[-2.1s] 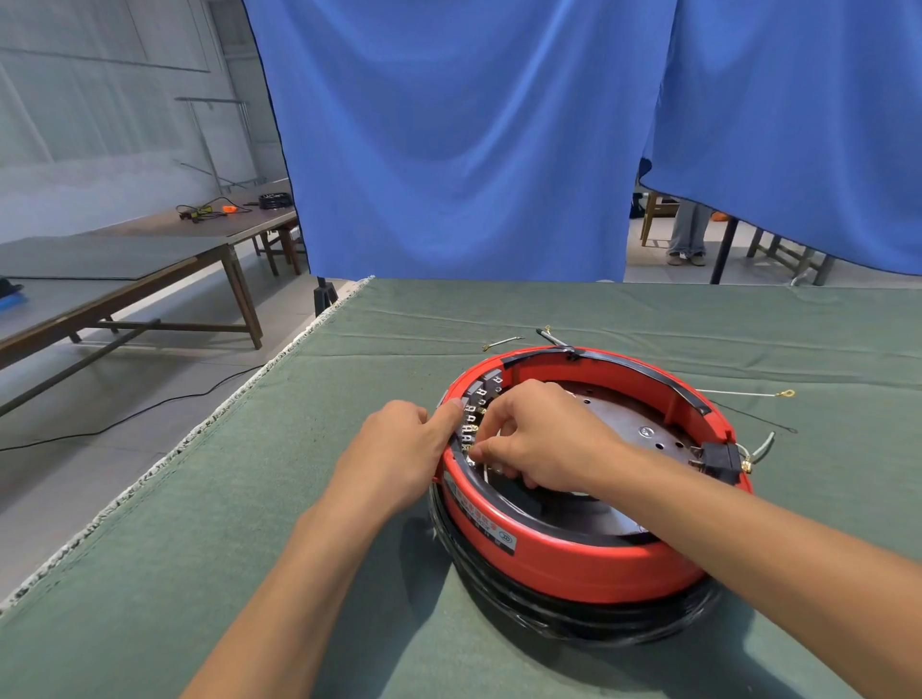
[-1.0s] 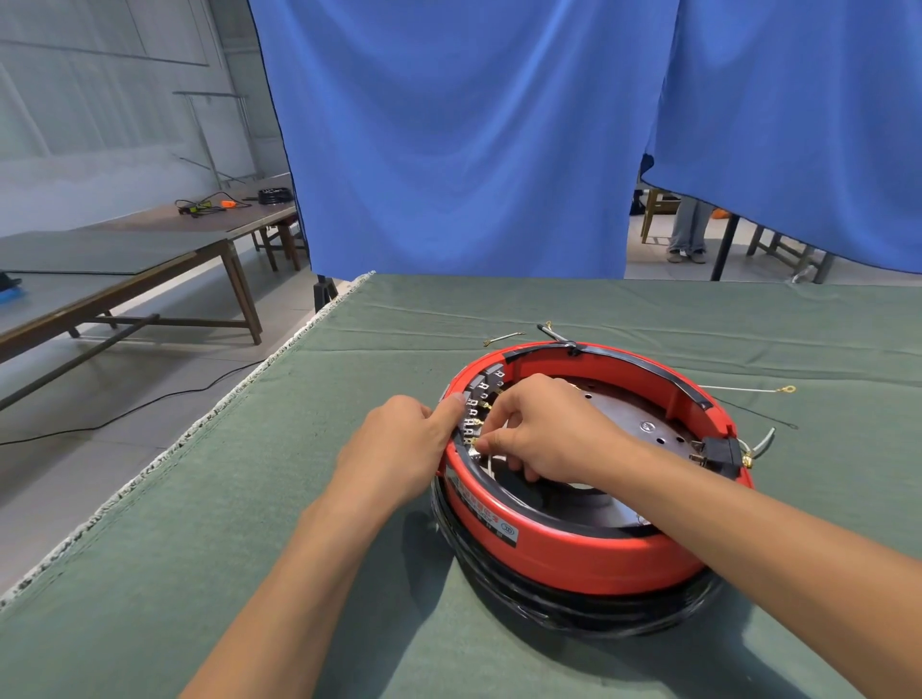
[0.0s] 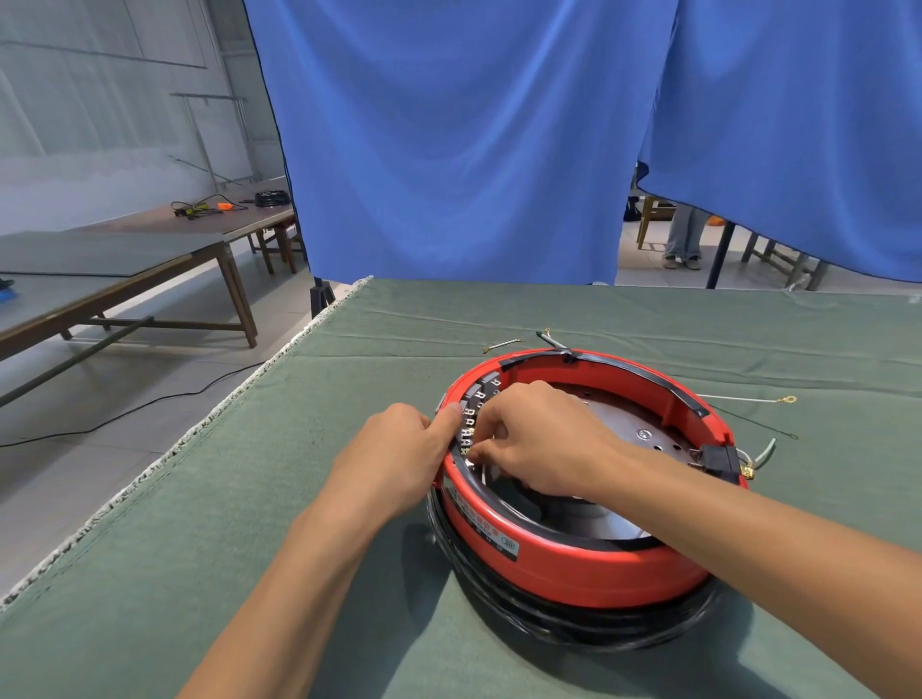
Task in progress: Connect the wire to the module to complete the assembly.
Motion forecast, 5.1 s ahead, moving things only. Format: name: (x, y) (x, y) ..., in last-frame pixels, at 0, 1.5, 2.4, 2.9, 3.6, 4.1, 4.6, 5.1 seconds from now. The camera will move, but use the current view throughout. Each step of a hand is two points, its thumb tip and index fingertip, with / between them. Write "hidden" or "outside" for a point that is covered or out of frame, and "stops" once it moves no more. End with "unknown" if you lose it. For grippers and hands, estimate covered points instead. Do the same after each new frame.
round red and black appliance housing: (588, 499) (596, 510) (593, 507) (591, 509) (593, 508) (595, 507) (595, 511) (606, 512)
white branched wire with brass terminals: (484, 473) hidden (489, 470) (488, 472) (487, 475) (489, 475) (566, 497) (660, 523)
left hand: (460, 397)/(418, 458) (464, 404)/(431, 462) (473, 398)/(436, 459) (469, 398)/(428, 459) (469, 397)/(431, 458) (468, 403)/(419, 471) (467, 400)/(425, 460) (505, 379)/(494, 402)
right hand: (462, 440)/(470, 450) (475, 444)/(485, 458) (490, 454)/(497, 475) (485, 460)/(489, 466) (482, 454)/(484, 465) (477, 458)/(480, 463) (481, 453)/(480, 464) (684, 397)/(664, 402)

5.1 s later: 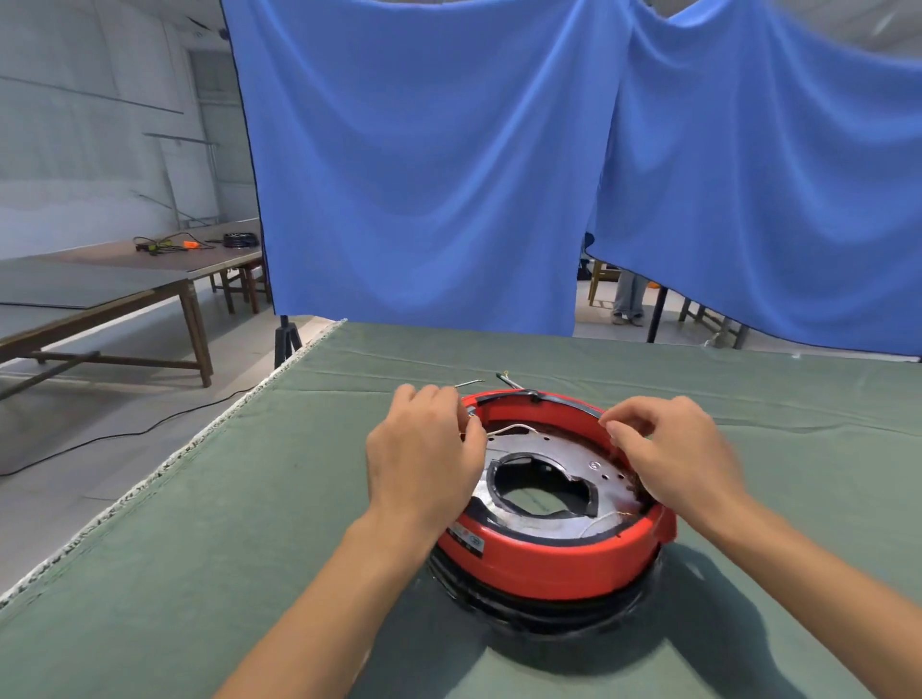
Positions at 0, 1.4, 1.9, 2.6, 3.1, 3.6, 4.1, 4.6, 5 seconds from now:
round red and black appliance housing: (550, 513) (525, 509) stops
white branched wire with brass terminals: (594, 525) (542, 509) (550, 521) (565, 514) (568, 504) (570, 503) (570, 507) stops
left hand: (472, 404)/(463, 423) (563, 453)/(563, 453) (579, 470)/(581, 485) (585, 465)/(595, 472) (586, 459)/(599, 469) (589, 459)/(601, 469) (593, 459)/(592, 474) (591, 458)/(598, 476) (593, 459)/(598, 482)
right hand: (610, 423)/(595, 426) (598, 437)/(584, 426) (596, 431)/(584, 423) stops

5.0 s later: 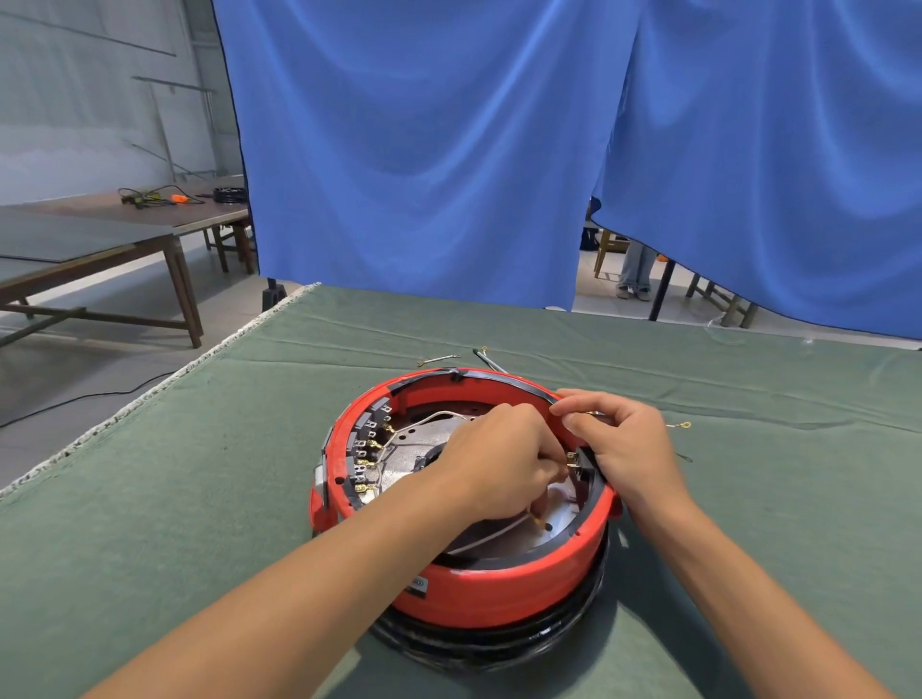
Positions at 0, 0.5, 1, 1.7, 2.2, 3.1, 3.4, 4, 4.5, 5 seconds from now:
round red and black appliance housing: (467, 519) (463, 518) (465, 518) (406, 516) (399, 517) (401, 516) (401, 516) (401, 516) (401, 516) (404, 526)
white branched wire with brass terminals: (519, 522) (539, 510) (542, 515) (477, 573) stops
short white wire with brass connectors: hidden hidden hidden (675, 472) (653, 464) (562, 404) (554, 414) (552, 416) (554, 405) (529, 427)
left hand: (559, 458)/(563, 485) (561, 465)/(557, 487) (556, 462)/(555, 486) (509, 398)/(518, 398) (504, 405)/(521, 387) (545, 402)/(556, 401) (524, 388)/(540, 413) (523, 414)/(542, 400) (540, 415)/(546, 427) (391, 368)/(402, 382)
right hand: (566, 419)/(550, 412) (566, 417)/(551, 411) (565, 418)/(551, 410) (556, 445)/(529, 418) (635, 468)/(642, 462) (567, 395)/(574, 414) (557, 405)/(554, 414) (554, 413)/(561, 418) (552, 399)/(562, 407) (529, 401)/(533, 411)

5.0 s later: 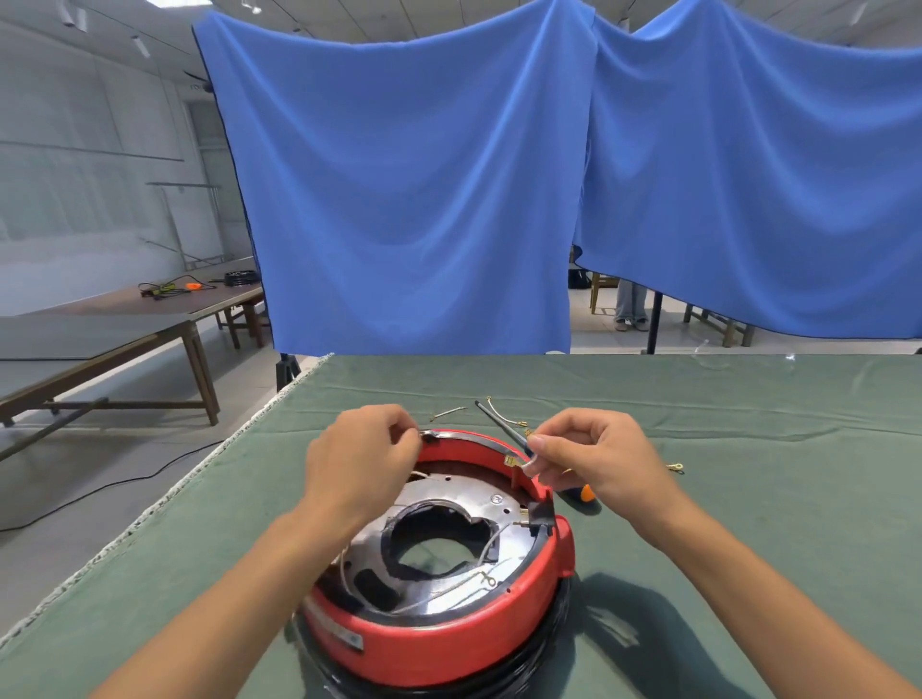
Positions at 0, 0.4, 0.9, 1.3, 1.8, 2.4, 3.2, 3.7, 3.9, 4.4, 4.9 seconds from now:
round red and black appliance housing: (432, 565) (436, 569) (520, 570) (518, 575) stops
short white wire with brass connectors: (526, 463) (451, 471) (437, 497) (435, 510) (431, 510) (429, 511) (425, 514) stops
left hand: (407, 425)/(418, 436) (337, 473)/(347, 471) (411, 465)/(423, 466) (416, 469)/(422, 463) (417, 468)/(424, 464) (414, 468)/(421, 464) (414, 467)/(421, 465) (412, 467)/(419, 467) (409, 459)/(397, 481) (407, 464)/(407, 480) (402, 463)/(405, 488)
right hand: (527, 441)/(531, 449) (451, 444)/(456, 453) (447, 487)/(449, 494) (455, 495)/(446, 505) (446, 498)/(443, 506) (438, 499)/(433, 509) (434, 500)/(430, 506) (430, 501)/(427, 508) stops

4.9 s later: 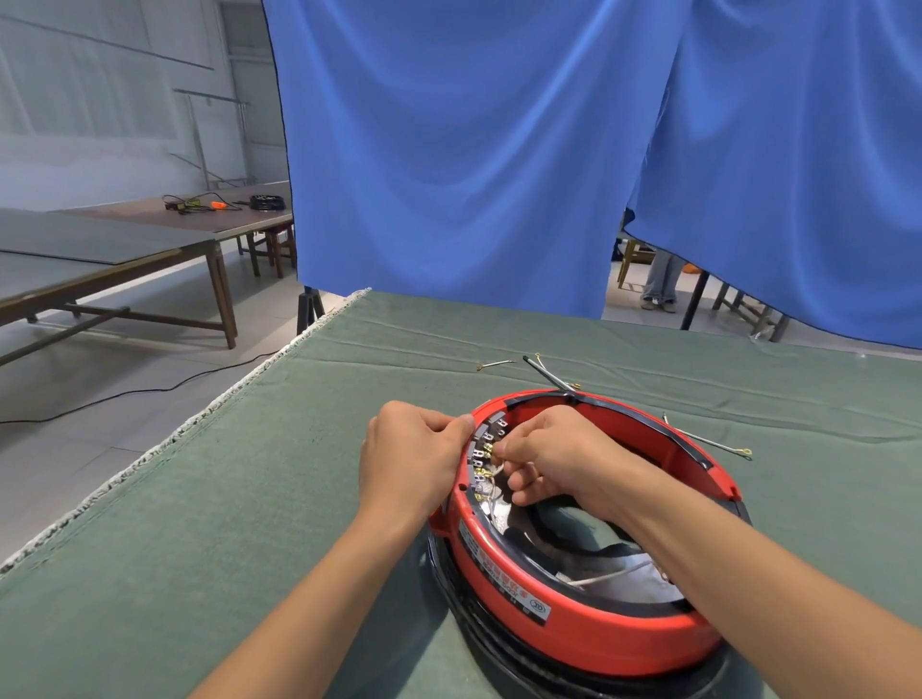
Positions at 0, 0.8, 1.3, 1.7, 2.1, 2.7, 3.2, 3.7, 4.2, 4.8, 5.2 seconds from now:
round red and black appliance housing: (588, 542) (592, 543) (610, 554) (593, 546) (588, 540) (588, 540) stops
left hand: (471, 408)/(471, 434) (473, 410)/(475, 429) (498, 424)/(488, 440) (485, 431)/(472, 429) (483, 422)/(466, 441) (482, 421)/(465, 439) (481, 420)/(466, 439) (480, 418)/(467, 438) (482, 416)/(462, 436) (481, 414)/(457, 433) (476, 415)/(439, 460)
right hand: (493, 453)/(496, 465) (496, 439)/(497, 455) (503, 463)/(507, 461) (485, 459)/(485, 452) (475, 461)/(482, 452) (487, 452)/(485, 450) (490, 446)/(484, 447) (490, 438)/(484, 438) (485, 457)/(488, 455) (479, 447)/(486, 451) (481, 445)/(487, 452)

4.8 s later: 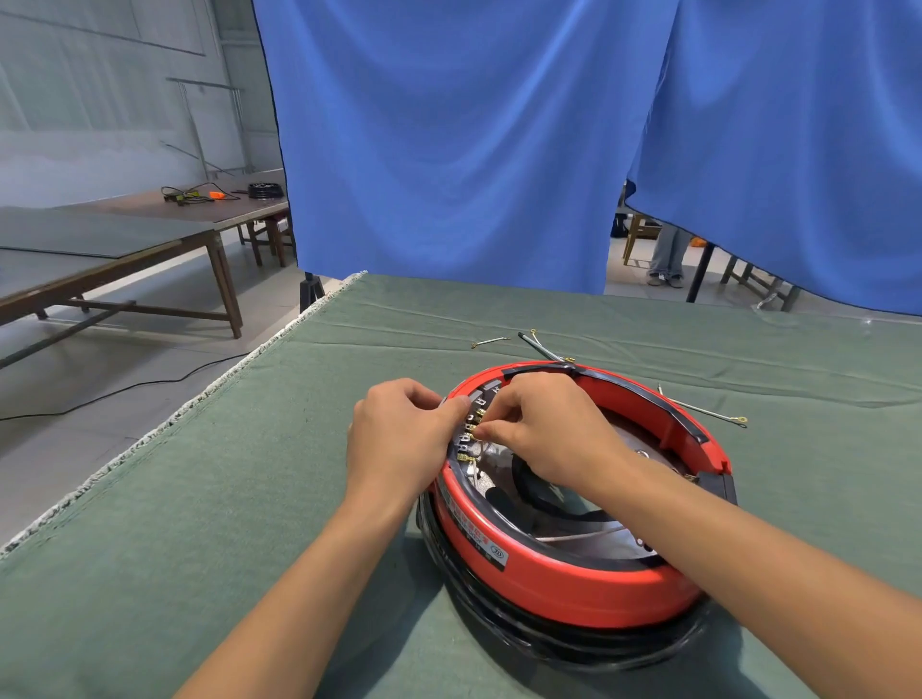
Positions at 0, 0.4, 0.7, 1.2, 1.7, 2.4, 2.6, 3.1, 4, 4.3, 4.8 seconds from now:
round red and black appliance housing: (576, 513) (577, 514) (578, 513) (576, 512) (575, 510) (572, 503) (571, 504) (521, 461) (538, 447) stops
short white wire with brass connectors: (475, 434) (474, 434) (474, 433) (472, 432) (468, 427) (474, 432) (474, 431) (454, 389) stops
white wire bunch with ring terminal: (703, 411) (703, 411) (703, 411) (703, 411) (703, 411) (703, 411) (703, 411) (703, 411) (676, 398) (676, 386) (684, 360)
left hand: (467, 387)/(444, 408) (463, 389)/(427, 434) (462, 389)/(429, 426) (460, 387)/(427, 421) (458, 386)/(426, 420) (455, 393)/(416, 433) (459, 391)/(421, 435) (405, 361)/(383, 403) (560, 394)/(530, 436) stops
right hand: (465, 420)/(473, 424) (467, 418)/(474, 425) (463, 417)/(471, 424) (469, 412)/(476, 422) (464, 402)/(472, 417) (466, 425)/(468, 420) (469, 423)/(470, 424) (626, 404)/(606, 408) (669, 418)/(677, 413) (668, 428)/(677, 444) (708, 397)/(697, 404)

